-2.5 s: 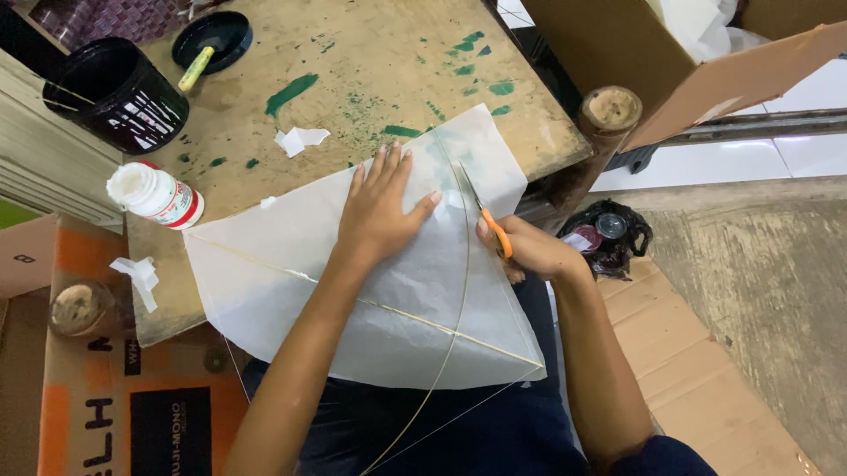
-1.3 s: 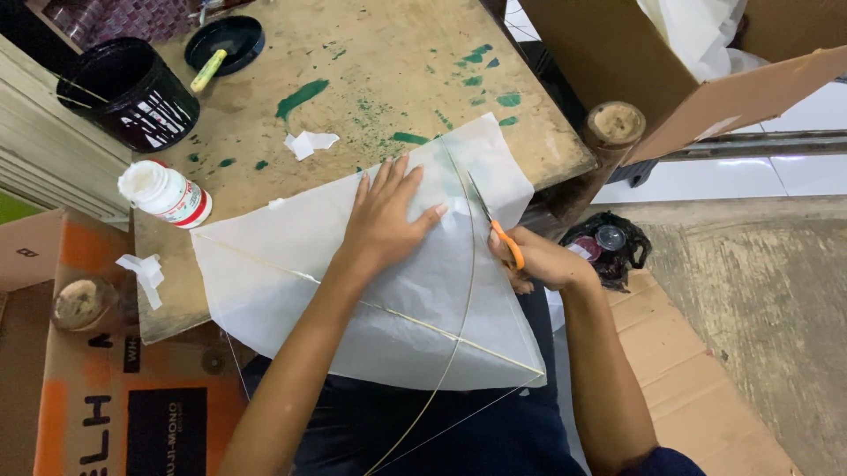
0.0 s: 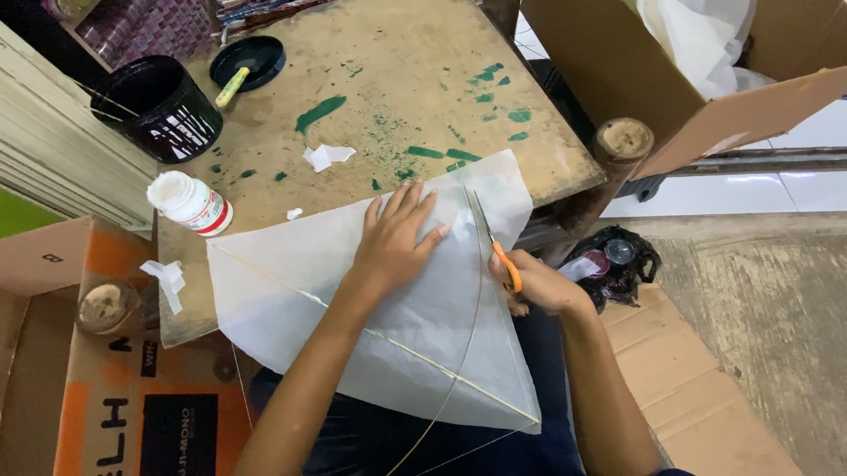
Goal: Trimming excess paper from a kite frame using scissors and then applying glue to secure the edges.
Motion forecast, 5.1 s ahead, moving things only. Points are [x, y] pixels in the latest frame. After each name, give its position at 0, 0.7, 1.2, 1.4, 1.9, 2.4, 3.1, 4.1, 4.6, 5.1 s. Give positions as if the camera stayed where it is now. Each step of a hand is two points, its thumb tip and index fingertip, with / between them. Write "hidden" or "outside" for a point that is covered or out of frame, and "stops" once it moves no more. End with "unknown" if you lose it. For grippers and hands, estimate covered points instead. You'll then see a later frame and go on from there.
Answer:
white paper kite with bamboo frame: [394, 301] [394, 302] [393, 301] [393, 301] [393, 301] [389, 312] [384, 317] [376, 324] stops
orange-handled scissors: [496, 246] [494, 246] [494, 244] [492, 239] [493, 235] [494, 244] [490, 248] [487, 238] [487, 231] [490, 228]
left hand: [446, 223]/[436, 195] [446, 224]/[436, 196] [446, 224]/[436, 196] [447, 224]/[436, 196] [447, 225]/[436, 196] [447, 241]/[437, 205] [433, 235]/[437, 206] [434, 249]/[440, 220] stops
right hand: [483, 259]/[502, 295] [482, 257]/[498, 289] [478, 266]/[504, 290] [476, 258]/[498, 282] [479, 246]/[494, 278] [480, 258]/[502, 294] [473, 263]/[491, 295] [475, 246]/[489, 282] [476, 240]/[490, 274] [480, 239]/[488, 274]

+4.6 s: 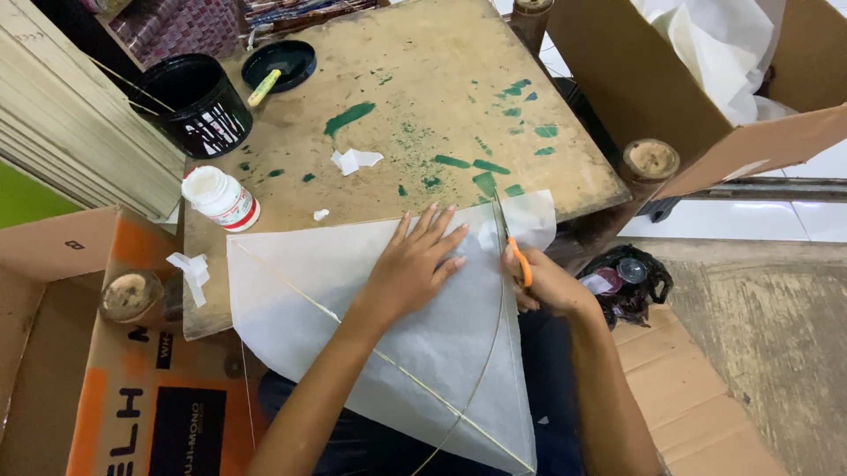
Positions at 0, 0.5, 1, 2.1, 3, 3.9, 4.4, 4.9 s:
white paper kite with bamboo frame: [400, 328] [399, 330] [399, 329] [438, 282] [424, 139] [411, 128] [414, 133] [415, 134]
orange-handled scissors: [512, 242] [515, 239] [533, 247] [572, 163] [519, 32] [462, 71] [463, 72] [456, 81]
left hand: [465, 259]/[470, 227] [463, 257]/[469, 224] [463, 251]/[466, 223] [434, 194]/[434, 161] [384, 149]/[381, 131] [340, 117]/[348, 102] [341, 141]/[338, 127] [338, 137]/[334, 125]
right hand: [501, 250]/[512, 285] [505, 249]/[510, 285] [497, 264]/[508, 274] [522, 182]/[553, 130] [502, 59]/[522, 49] [434, 95]/[434, 76] [435, 95]/[436, 70] [432, 107]/[432, 85]

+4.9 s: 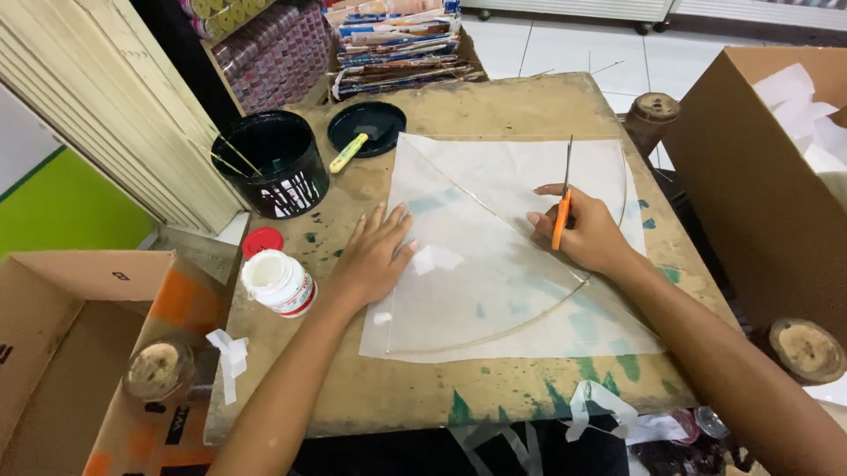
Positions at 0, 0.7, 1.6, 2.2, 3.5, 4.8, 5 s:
white paper kite with bamboo frame: [503, 249] [507, 256] [510, 254] [522, 268] [595, 295] [599, 287] [599, 287]
orange-handled scissors: [565, 201] [581, 195] [583, 200] [626, 205] [833, 350] outside outside
left hand: [417, 238]/[412, 215] [415, 247]/[412, 222] [417, 247]/[415, 221] [443, 238]/[443, 211] [657, 315]/[669, 275] [762, 327]/[770, 292] [759, 329]/[764, 296]
right hand: [531, 224]/[534, 196] [544, 228]/[573, 165] [580, 227]/[589, 173] [599, 221]/[632, 148] [827, 365]/[843, 294] [826, 367]/[839, 314] [820, 367]/[837, 317]

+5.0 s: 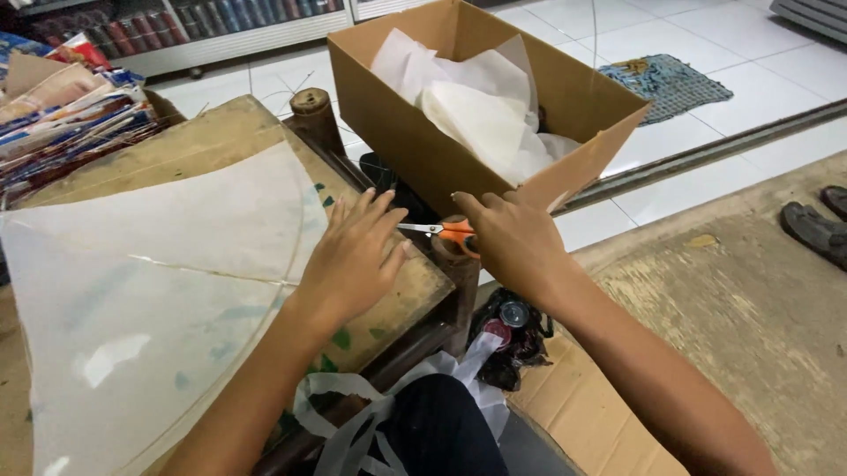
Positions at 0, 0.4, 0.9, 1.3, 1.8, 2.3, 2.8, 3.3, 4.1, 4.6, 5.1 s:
orange-handled scissors: [447, 231] [396, 231] [440, 231] stops
left hand: [407, 245]/[406, 216] [336, 257]/[332, 224] [44, 392]/[30, 351] outside outside outside outside outside outside outside outside
right hand: [479, 245]/[463, 203] [404, 224]/[396, 176] [89, 365]/[52, 319] outside outside outside outside outside outside outside [266, 323]/[242, 267]

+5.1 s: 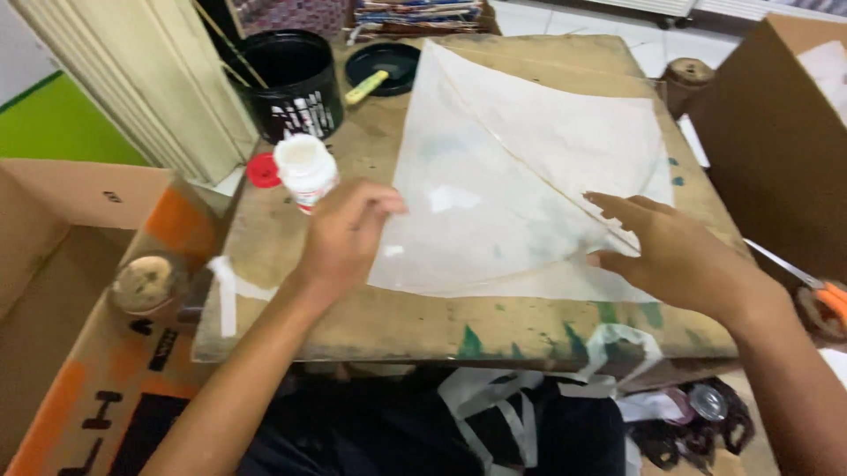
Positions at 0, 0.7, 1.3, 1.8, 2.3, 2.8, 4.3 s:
white paper kite with bamboo frame: [529, 185] [570, 176] [564, 171] [571, 171] [566, 170] [569, 169] [555, 164]
left hand: [390, 198]/[398, 210] [438, 192]/[434, 199] [391, 181]/[383, 201] [380, 167]/[371, 186] [373, 169]/[386, 144] [383, 174]/[394, 149] [376, 155]/[388, 145]
right hand: [591, 258]/[588, 195] [574, 260]/[573, 205] [460, 212]/[426, 182] [443, 201]/[418, 163] [438, 198]/[412, 163] [439, 200]/[415, 165] [435, 202]/[418, 173]

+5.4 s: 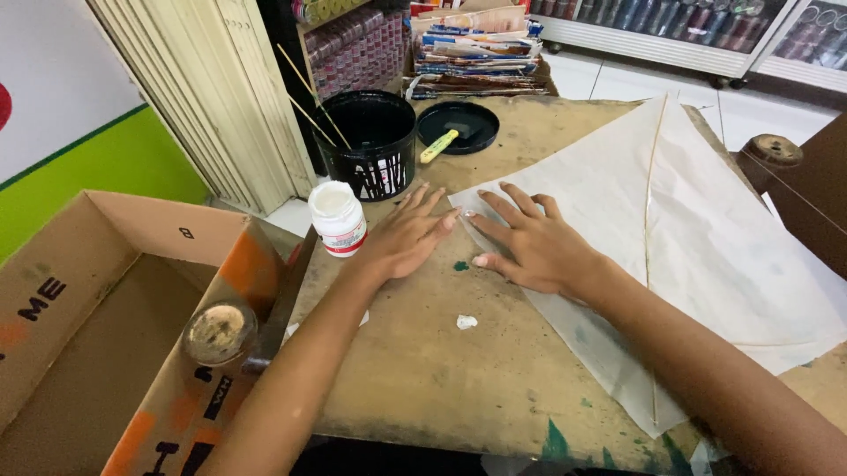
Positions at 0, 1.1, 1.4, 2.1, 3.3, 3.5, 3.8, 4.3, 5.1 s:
left hand: [455, 216]/[463, 214] [454, 210]/[465, 210] [455, 208]/[467, 210] [454, 201]/[456, 212] [466, 220]/[462, 216] [464, 219]/[460, 214] [468, 219]/[463, 211] [460, 213]/[461, 197] [459, 212]/[466, 183]
right hand: [477, 260]/[474, 222] [476, 267]/[479, 233] [469, 267]/[476, 226] [461, 266]/[470, 228] [513, 303]/[497, 256] [514, 302]/[501, 264] [522, 310]/[505, 248] [515, 304]/[506, 250] [543, 248]/[526, 211]

